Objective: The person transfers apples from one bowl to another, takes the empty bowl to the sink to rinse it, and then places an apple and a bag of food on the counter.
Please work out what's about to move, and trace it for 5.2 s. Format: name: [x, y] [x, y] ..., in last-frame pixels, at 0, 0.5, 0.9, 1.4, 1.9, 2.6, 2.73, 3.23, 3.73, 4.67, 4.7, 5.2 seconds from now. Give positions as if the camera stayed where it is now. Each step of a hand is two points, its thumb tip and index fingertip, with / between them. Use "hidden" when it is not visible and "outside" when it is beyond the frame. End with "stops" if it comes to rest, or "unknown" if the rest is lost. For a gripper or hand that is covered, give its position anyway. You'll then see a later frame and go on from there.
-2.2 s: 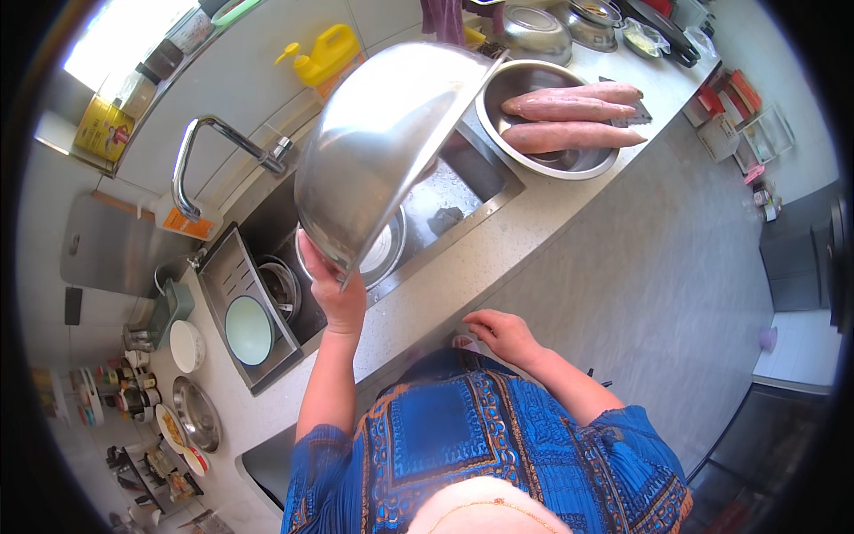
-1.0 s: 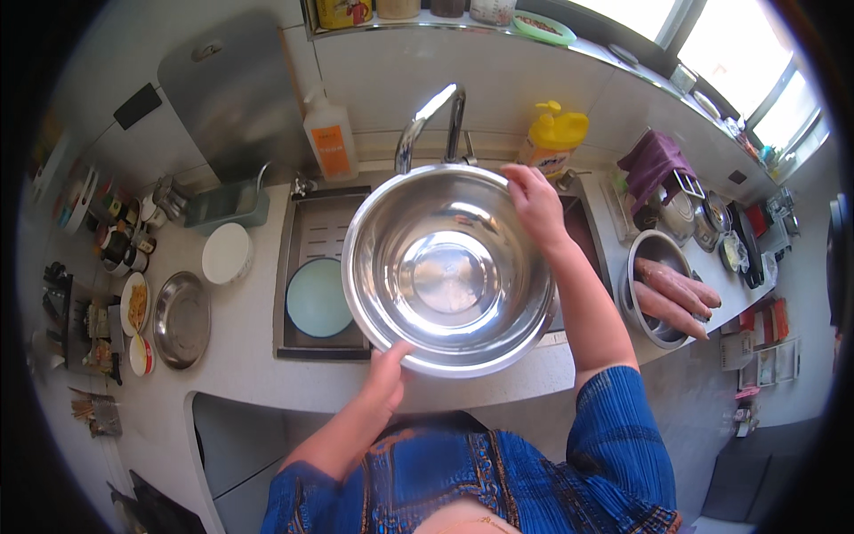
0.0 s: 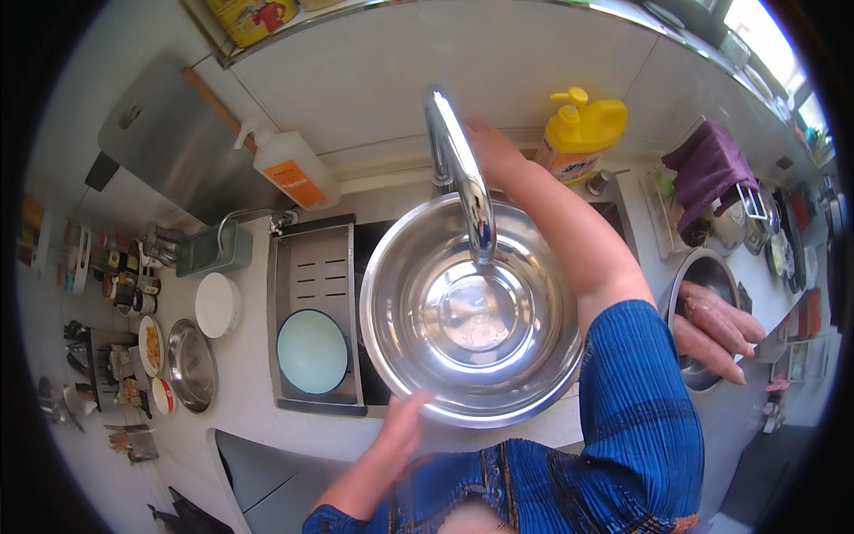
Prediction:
large stainless steel basin: [472, 310] [475, 312] [478, 322] [474, 327] [474, 330] [481, 332] [476, 332] [477, 332] [486, 326] [529, 323] [531, 324] [550, 308]
chrome swivel faucet: [447, 127] [450, 133] [446, 133] [442, 129] [443, 129] [475, 95] [464, 107] [458, 130] [473, 160] stops
left hand: [431, 392]/[428, 374] [431, 388]/[427, 373] [431, 393]/[432, 381] [430, 402]/[433, 392] [430, 403]/[435, 394] [451, 399]/[453, 389] [446, 400]/[446, 391] [439, 401]/[443, 392] [437, 397]/[442, 385] [457, 355]/[457, 355] [457, 354]/[459, 355] [480, 350]/[474, 337]
right hand: [470, 155]/[458, 143] [487, 164]/[475, 154] [497, 164]/[479, 146] [480, 165]/[482, 140] [479, 160]/[482, 140] [476, 156]/[478, 138] [474, 158]/[478, 139] [472, 159]/[475, 137] [511, 198]/[514, 169] [610, 332]/[604, 330] [613, 331]/[607, 330] [623, 349]/[617, 336]

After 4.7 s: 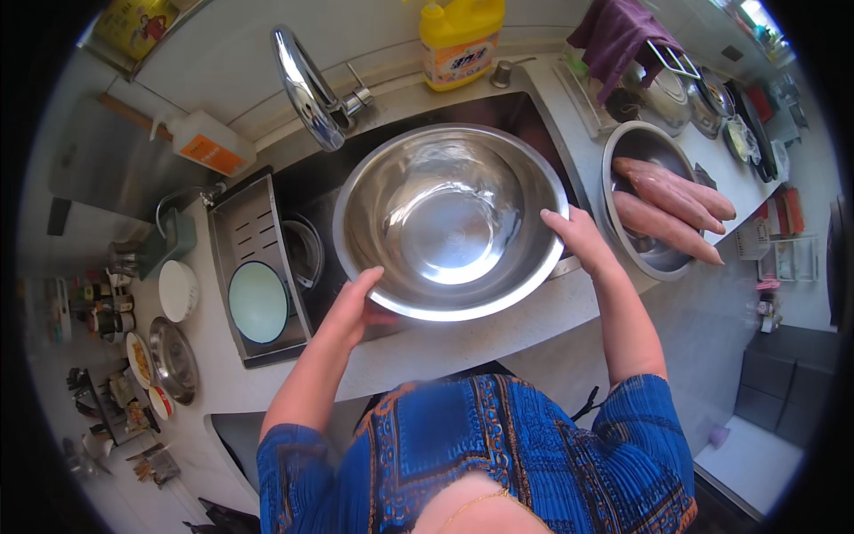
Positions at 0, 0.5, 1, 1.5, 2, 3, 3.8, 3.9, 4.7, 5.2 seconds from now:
large stainless steel basin: [451, 223] [467, 202] [451, 217] [469, 189] [498, 172] [395, 252] [417, 225] [417, 223] [413, 150] [419, 202]
chrome swivel faucet: [298, 69] [298, 69] [298, 69] [298, 69] [298, 69] [296, 37] [269, 39] stops
left hand: [380, 267]/[390, 272] [400, 257]/[398, 249] [361, 248]/[362, 240] [388, 244]/[390, 238] [357, 258]/[359, 249] [378, 149]/[364, 97] [352, 296]/[347, 283] [370, 301]/[375, 294] [383, 248]/[375, 232] [363, 294]/[365, 284]
right hand: [545, 215]/[543, 217] [563, 233]/[557, 222] [538, 258]/[534, 246] [559, 233]/[546, 230] [579, 234]/[571, 226] [465, 300]/[449, 294] [479, 290]/[465, 280] [477, 292]/[466, 279] [494, 317]/[475, 312] [507, 263]/[502, 250]

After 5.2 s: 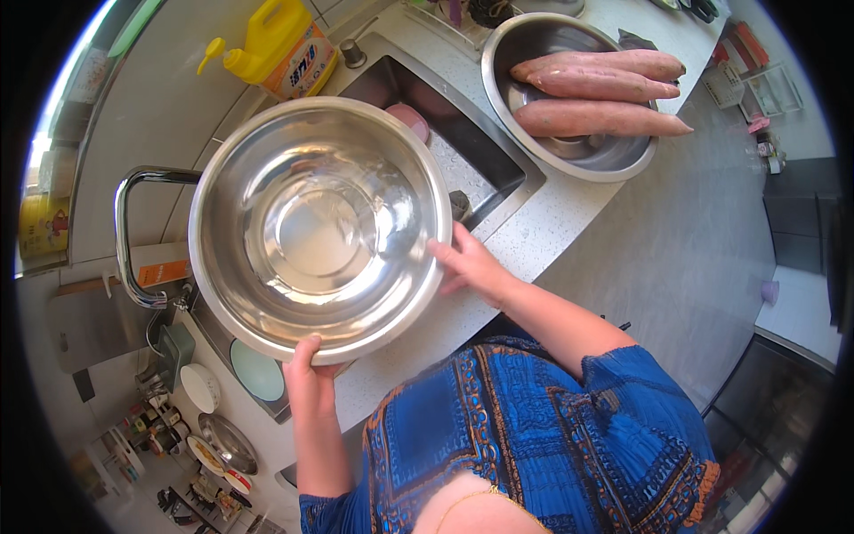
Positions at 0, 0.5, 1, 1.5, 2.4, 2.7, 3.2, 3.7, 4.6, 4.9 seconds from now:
large stainless steel basin: [320, 230] [313, 295] [315, 214] [317, 240] [285, 263] [284, 228] [240, 220] [193, 238] [184, 257] [178, 254]
smaller steel basin: [267, 333] [267, 333] [267, 333] [267, 333] [267, 333] [304, 304] [346, 273] [373, 254] [358, 245] [351, 241]
left hand: [311, 335]/[316, 322] [228, 388]/[207, 362] [205, 194]/[195, 168] [214, 194]/[206, 165] [177, 299]/[143, 258] [234, 367]/[215, 341] [242, 380]/[241, 360] [182, 385]/[173, 353] [176, 397]/[164, 365] [174, 394]/[159, 362]
right hand: [431, 244]/[432, 227] [417, 284]/[411, 275] [424, 214]/[430, 221] [426, 261]/[429, 265] [419, 281]/[411, 285] [419, 231]/[413, 212] [395, 176]/[394, 174] [406, 221]/[408, 217] stops

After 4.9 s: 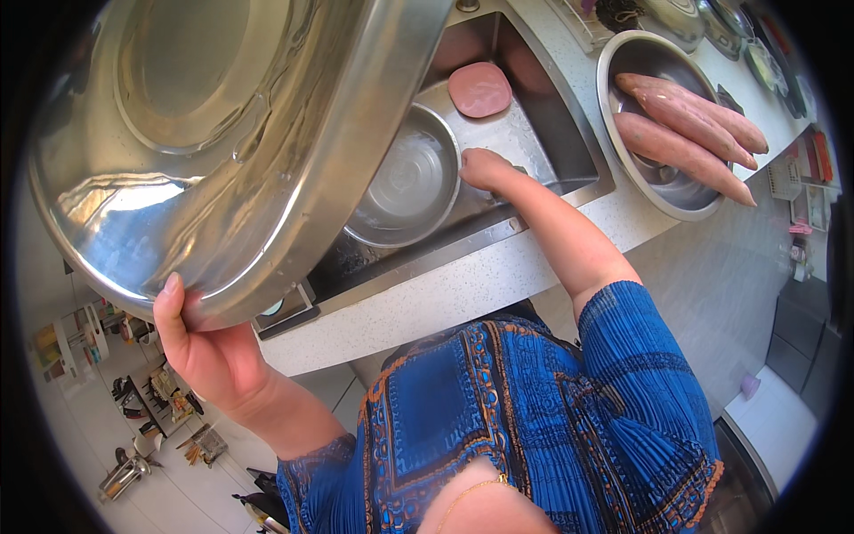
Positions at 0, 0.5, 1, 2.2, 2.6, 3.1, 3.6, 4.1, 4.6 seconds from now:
large stainless steel basin: [224, 127] [269, 145] [278, 80] [426, 151] [432, 171] [409, 114] [405, 178] [391, 184] [400, 155]
smaller steel basin: [400, 176] [433, 209] hidden hidden hidden [398, 194] stops
left hand: [168, 286]/[160, 244] [173, 268]/[175, 237] [258, 268]/[246, 238] [256, 223]/[227, 196] [263, 208]/[255, 184] [273, 190]/[257, 170] [263, 200]/[238, 174] [234, 191]/[225, 173] [239, 206]/[246, 181]
right hand: [465, 171]/[467, 170] [474, 166]/[471, 161] [502, 137]/[498, 120] [569, 40]/[562, 9] [564, 69]/[571, 32] [571, 86]/[563, 54] [602, 95]/[602, 59] [690, 117]/[723, 84] [608, 135]/[614, 98]

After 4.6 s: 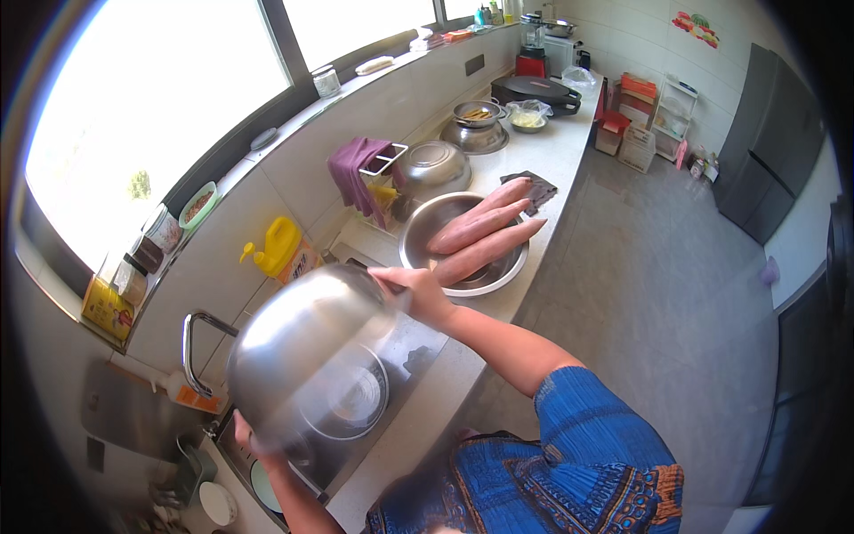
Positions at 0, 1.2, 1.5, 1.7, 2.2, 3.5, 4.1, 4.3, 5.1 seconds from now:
large stainless steel basin: [314, 354] [342, 318] [319, 297] [295, 337] [295, 499] hidden hidden hidden hidden
left hand: [245, 413]/[245, 400] [275, 387]/[254, 381] [282, 401]/[270, 396] [277, 430]/[275, 431] outside outside unknown
right hand: [382, 289]/[373, 273] [425, 240]/[416, 231] [404, 242]/[403, 242] [353, 280]/[352, 268] [277, 411]/[268, 390] unknown

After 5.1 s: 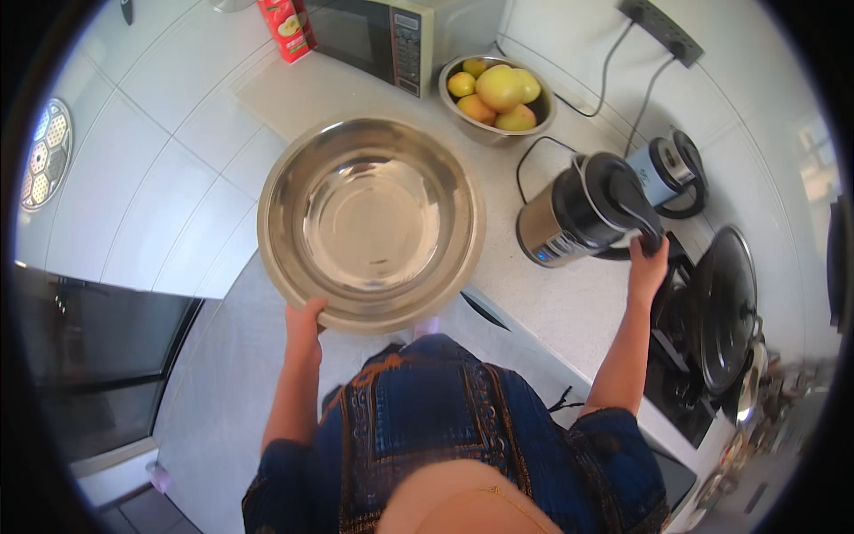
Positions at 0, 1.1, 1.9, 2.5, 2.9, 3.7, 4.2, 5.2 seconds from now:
large stainless steel basin: [371, 223] [362, 158] [409, 165] [440, 166] [440, 166] [440, 166] [440, 166] hidden
steel and black electric kettle: [580, 211] [613, 241] [613, 241] [613, 241] [613, 241] [613, 241] [613, 241] hidden
steel bowl of apples: [496, 97] [496, 97] [513, 87] [521, 85] [521, 85] [521, 85] [521, 85] hidden
left hand: [322, 306]/[317, 289] [291, 221]/[294, 212] [329, 223]/[332, 211] [316, 165]/[310, 159] [348, 99]/[351, 79] [533, 428]/[549, 423] [556, 502]/[553, 496] outside
right hand: [635, 240]/[648, 234] [525, 151]/[532, 162] [524, 121]/[517, 126] [475, 241]/[484, 223] [471, 287]/[488, 275] [486, 505]/[499, 507] [491, 528]/[500, 528] outside

